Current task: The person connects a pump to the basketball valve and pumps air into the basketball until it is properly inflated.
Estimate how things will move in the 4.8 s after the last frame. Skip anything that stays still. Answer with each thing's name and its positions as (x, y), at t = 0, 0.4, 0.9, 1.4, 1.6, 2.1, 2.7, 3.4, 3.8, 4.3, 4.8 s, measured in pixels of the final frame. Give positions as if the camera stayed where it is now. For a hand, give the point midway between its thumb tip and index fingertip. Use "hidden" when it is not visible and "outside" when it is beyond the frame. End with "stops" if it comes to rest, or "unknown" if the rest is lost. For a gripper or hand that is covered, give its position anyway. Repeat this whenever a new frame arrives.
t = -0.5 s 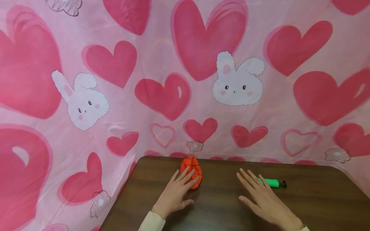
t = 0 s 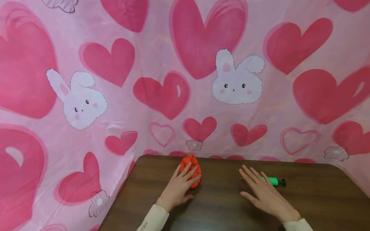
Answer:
small orange basketball: (191, 171) (191, 171) (191, 171) (191, 168) (191, 168) (192, 167) (199, 173) stops
green hand pump with black plunger: (268, 181) (268, 181) (268, 181) (264, 181) (263, 182) (249, 185) (232, 186) (230, 186) (229, 185) (225, 183) (222, 182)
left hand: (197, 189) (198, 188) (198, 186) (195, 186) (195, 184) (198, 180) (207, 186) stops
right hand: (241, 184) (246, 182) (253, 185) (260, 183) (263, 185) (249, 188) (232, 191) (235, 192) (233, 190) (227, 188) (223, 184)

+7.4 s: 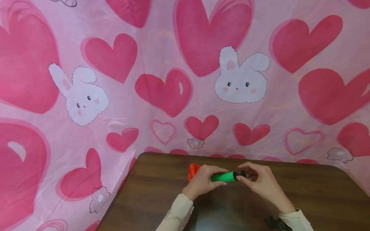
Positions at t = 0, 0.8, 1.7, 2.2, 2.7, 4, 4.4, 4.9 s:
right hand: (237, 176) (263, 163) (241, 168) (237, 169) (252, 163) (237, 169) (236, 170) (242, 167)

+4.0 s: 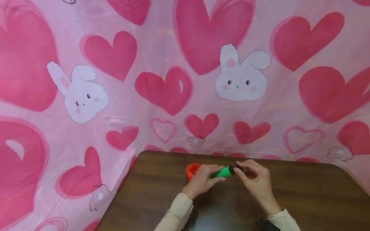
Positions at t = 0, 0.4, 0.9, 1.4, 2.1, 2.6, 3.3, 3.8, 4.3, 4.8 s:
right hand: (237, 168) (236, 168) (242, 166) (262, 160) (247, 165) (236, 169) (241, 169) (259, 162) (263, 162) (247, 166)

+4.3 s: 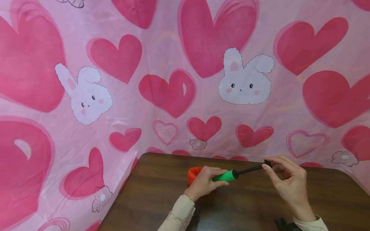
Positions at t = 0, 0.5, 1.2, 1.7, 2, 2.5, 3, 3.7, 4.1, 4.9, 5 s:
right hand: (266, 165) (251, 169) (241, 173) (256, 168) (265, 166) (260, 167) (242, 173) (257, 169) (265, 167) (243, 172) (241, 173)

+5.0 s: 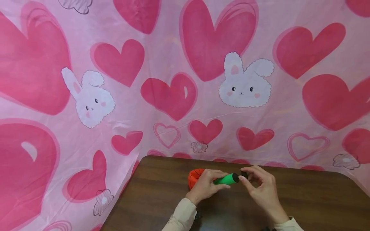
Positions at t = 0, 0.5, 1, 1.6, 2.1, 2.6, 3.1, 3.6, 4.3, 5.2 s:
right hand: (242, 176) (243, 175) (259, 172) (262, 169) (243, 175) (242, 176) (261, 170) (262, 170) (240, 176) (263, 170)

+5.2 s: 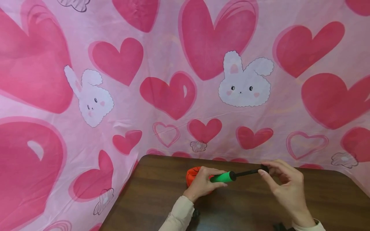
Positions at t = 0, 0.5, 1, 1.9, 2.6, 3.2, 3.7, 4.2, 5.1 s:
right hand: (262, 170) (250, 171) (241, 175) (263, 169) (245, 173) (245, 174) (263, 170) (251, 172) (244, 174)

